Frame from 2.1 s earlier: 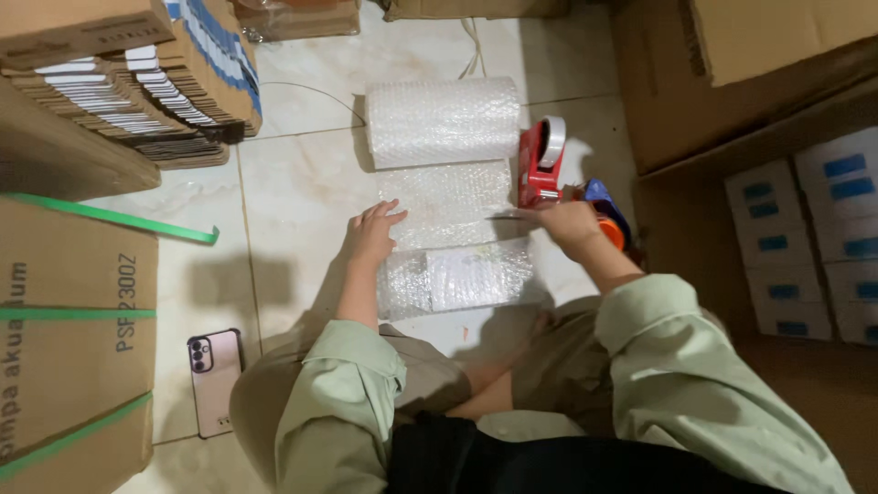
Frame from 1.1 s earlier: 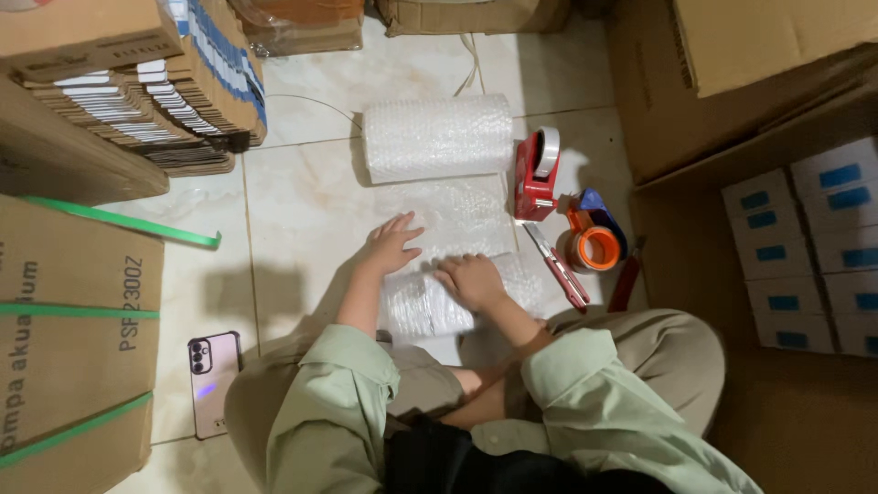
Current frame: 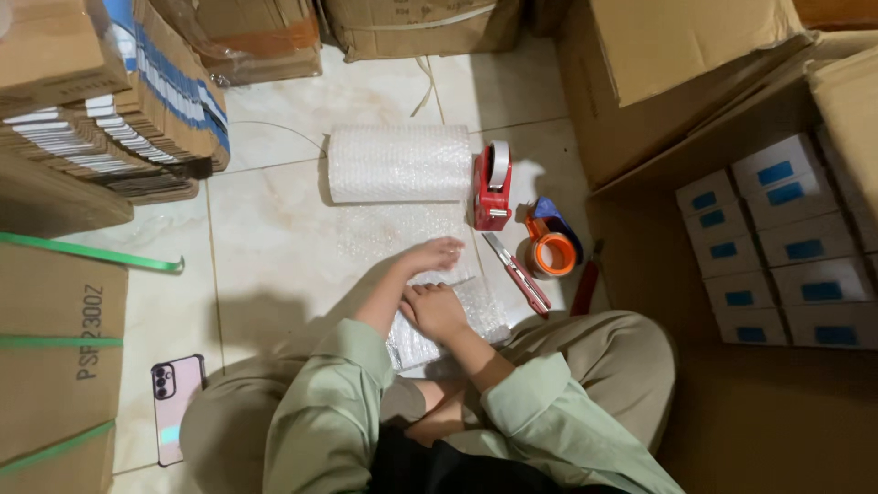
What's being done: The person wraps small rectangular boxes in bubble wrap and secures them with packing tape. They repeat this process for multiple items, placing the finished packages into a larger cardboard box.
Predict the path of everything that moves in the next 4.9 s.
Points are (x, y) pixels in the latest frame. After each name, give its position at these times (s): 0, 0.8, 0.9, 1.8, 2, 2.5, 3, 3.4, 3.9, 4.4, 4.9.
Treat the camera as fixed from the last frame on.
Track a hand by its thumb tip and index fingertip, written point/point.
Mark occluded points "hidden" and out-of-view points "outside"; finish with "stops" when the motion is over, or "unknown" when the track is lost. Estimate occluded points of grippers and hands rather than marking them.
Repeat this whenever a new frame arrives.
small white box in bubble wrap: (439, 324) (455, 317) (457, 318) (432, 342) (417, 320) (412, 329) (406, 331) (399, 329) (411, 318) (428, 300) (430, 301)
left hand: (460, 254)/(463, 244) (482, 248)/(467, 227) (474, 252)/(471, 231) (412, 292)/(416, 296) (406, 270)/(403, 269) (414, 294)/(415, 298) (405, 307)/(411, 295) (359, 313)/(366, 303) (417, 313)/(424, 296) (410, 314)/(427, 300) (410, 315)/(429, 303)
right hand: (400, 303)/(408, 299) (405, 305)/(407, 307) (405, 305)/(408, 308) (416, 320)/(414, 306) (411, 306)/(409, 294) (426, 309)/(420, 307) (424, 299)/(427, 299) (424, 308)/(427, 306) (430, 290)/(428, 279) (496, 199)/(498, 199) (495, 221)/(496, 225)

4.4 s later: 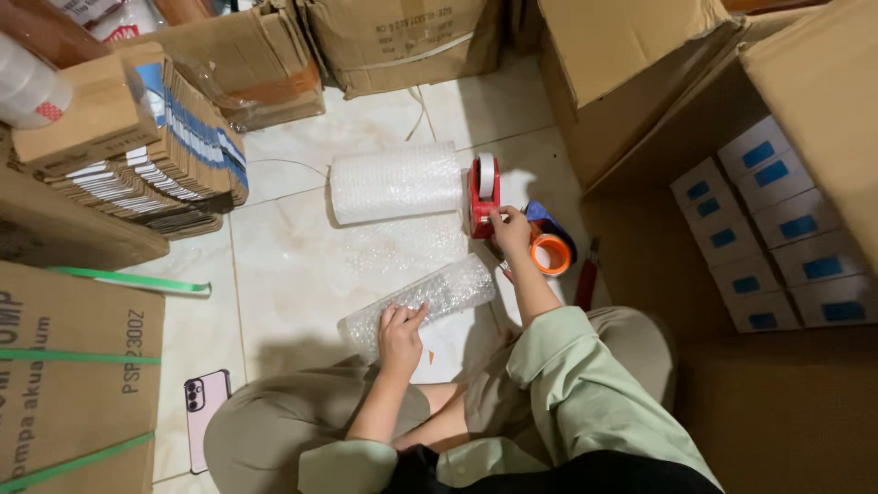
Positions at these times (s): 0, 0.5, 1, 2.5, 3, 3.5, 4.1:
small white box in bubble wrap: (420, 302) (421, 304) (412, 313) (411, 309) (405, 320) (405, 324) (422, 332)
left hand: (413, 322)/(428, 307) (413, 322)/(429, 310) (412, 325)/(425, 324) (411, 327)/(362, 305) (401, 321)/(391, 315) (403, 316)/(395, 296) (423, 340)/(418, 323)
right hand: (493, 210)/(495, 210) (493, 230)/(494, 234) (420, 297)/(421, 301) (423, 311)/(433, 267) (408, 316)/(409, 303) (410, 309)/(409, 273) (415, 323)/(428, 319)

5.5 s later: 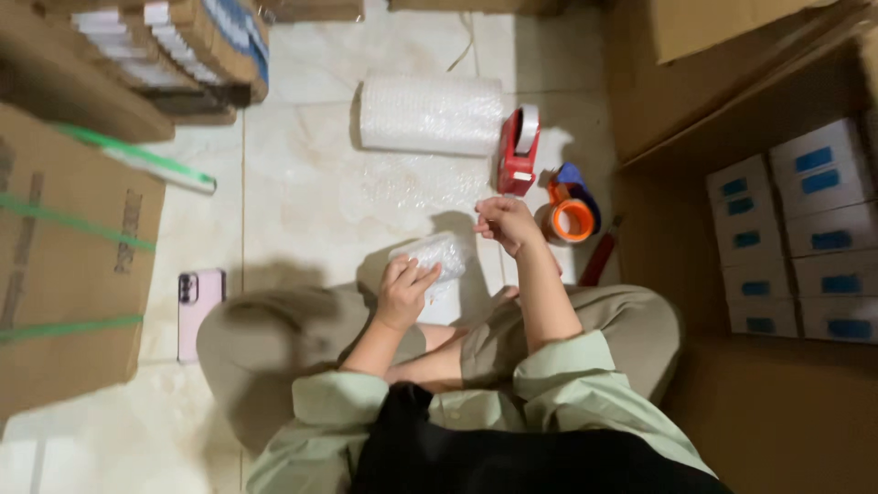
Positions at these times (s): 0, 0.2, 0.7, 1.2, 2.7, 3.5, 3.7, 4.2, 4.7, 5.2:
small white box in bubble wrap: (431, 259) (426, 261) (426, 262) (424, 260) (451, 269) (452, 275) (447, 272) (431, 246) (427, 259) (427, 268)
left hand: (423, 273)/(441, 268) (428, 275)/(435, 279) (431, 278)/(416, 271) (415, 256)/(384, 240) (437, 306)/(419, 235) (435, 307)/(426, 238) (441, 303)/(419, 237) (429, 268)/(399, 237) (427, 250)/(414, 254) (426, 257)/(420, 249)
right hand: (478, 207)/(477, 210) (437, 255)/(438, 260) (427, 271)/(457, 277) (477, 248)/(471, 254) (469, 311)/(451, 300) (434, 302)/(456, 256) (448, 289)/(466, 238) (449, 256)/(462, 221) (441, 242)/(443, 242) (440, 253)/(437, 242)

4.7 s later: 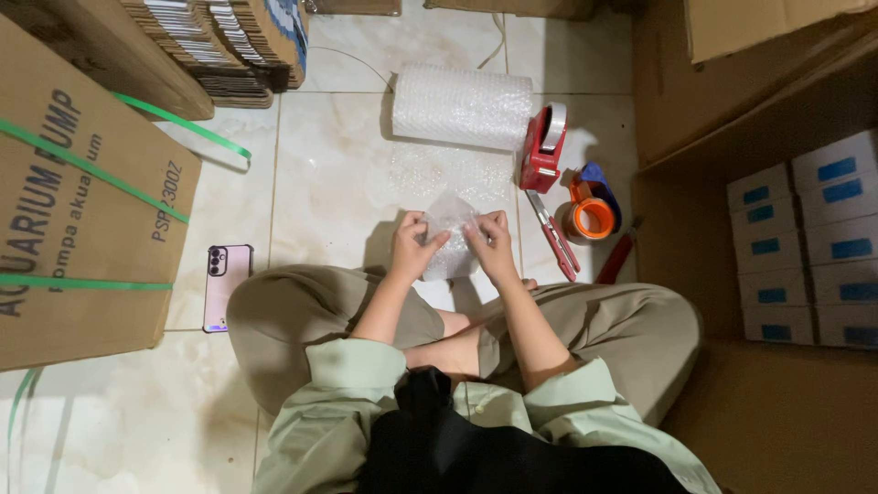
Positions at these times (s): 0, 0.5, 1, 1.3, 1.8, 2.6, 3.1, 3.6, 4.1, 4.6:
blue and orange packing tape dispenser: (591, 206) (591, 206) (591, 206) (591, 206) (591, 206) (591, 206) (591, 206) (584, 206) (558, 216) (497, 263)
left hand: (450, 235)/(437, 237) (449, 241)/(443, 233) (465, 261)/(466, 237) (463, 260)/(469, 244) (464, 271)/(469, 256) (454, 258)/(459, 258) (454, 262)/(443, 257) (458, 257)/(454, 225) (445, 243)/(454, 225) (474, 286)/(485, 219)
right hand: (466, 227)/(467, 227) (463, 237)/(462, 226) (468, 233)/(467, 232) (492, 215)/(481, 208) (547, 160)/(547, 161) (457, 240)/(457, 249) (455, 262)/(489, 270) (582, 216)/(616, 192) (549, 229)/(565, 176) (498, 288)/(477, 246)

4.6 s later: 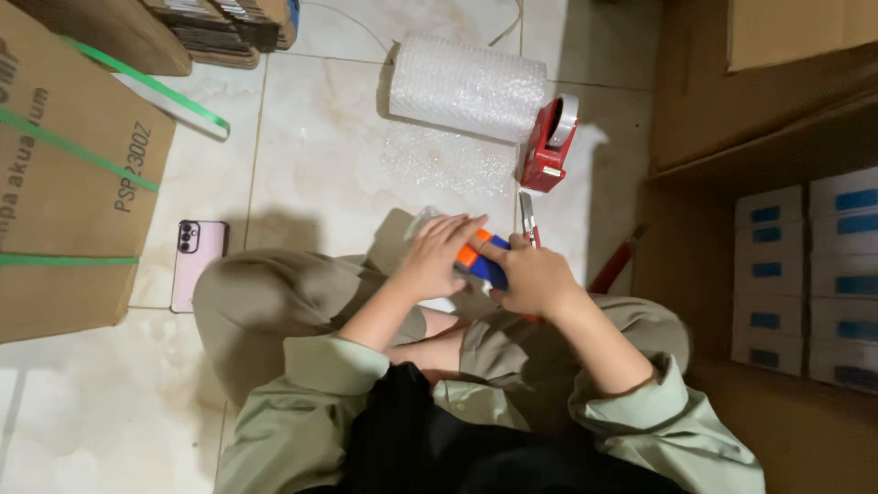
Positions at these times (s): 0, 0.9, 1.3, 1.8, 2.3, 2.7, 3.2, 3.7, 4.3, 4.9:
small white box in bubble wrap: (439, 242) (379, 213) (402, 216) (399, 217) (395, 228) (413, 228) (397, 212) (396, 204) (435, 220) (455, 228)
blue and orange packing tape dispenser: (494, 266) (453, 256) (460, 259) (442, 249) (449, 258) (457, 257) (455, 256) (555, 213) (588, 239) (588, 239)
left hand: (468, 289)/(486, 220) (417, 273)/(439, 219) (404, 241)/(414, 192) (409, 254)/(438, 209) (377, 242)/(404, 186) (418, 260)/(445, 210) (391, 231)/(407, 178) (391, 217)/(384, 163) (411, 224)/(401, 176) (405, 219)/(417, 174)
right hand: (493, 296)/(475, 248) (457, 282)/(439, 241) (460, 286)/(444, 229) (437, 281)/(426, 225) (452, 288)/(431, 244) (456, 283)/(442, 225) (459, 288)/(441, 242) (545, 226)/(572, 173) (459, 259)/(461, 183) (476, 274)/(498, 186)

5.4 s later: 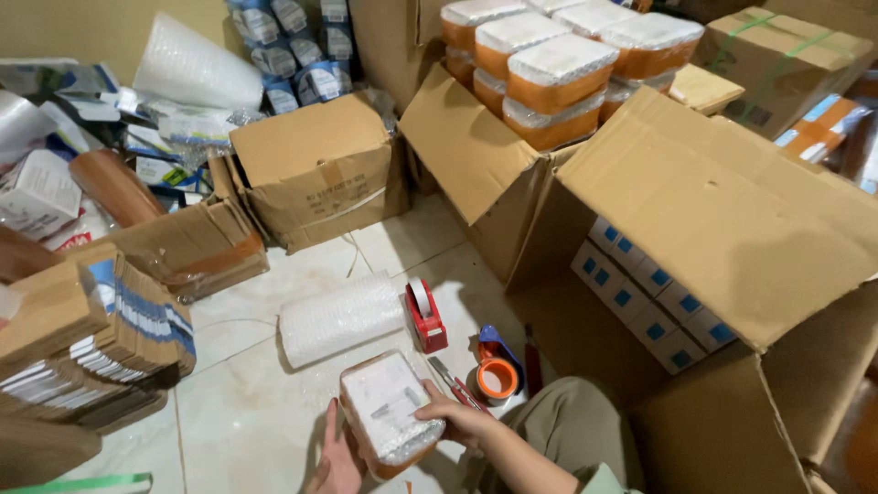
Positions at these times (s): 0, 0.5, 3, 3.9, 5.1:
small white box in bubble wrap: (391, 412) (411, 392) hidden hidden hidden
roll of bubble wrap: (342, 318) (342, 318) (342, 318) (348, 336) (329, 305)
left hand: (327, 454)/(335, 399) (350, 414)/(342, 389) (378, 431)/(368, 414) (391, 462)/(379, 440) (389, 448)/(380, 448)
right hand: (418, 414)/(414, 381) (438, 388)/(422, 396) (411, 289)/(402, 267) (373, 379)/(361, 358) (701, 301)/(724, 295)

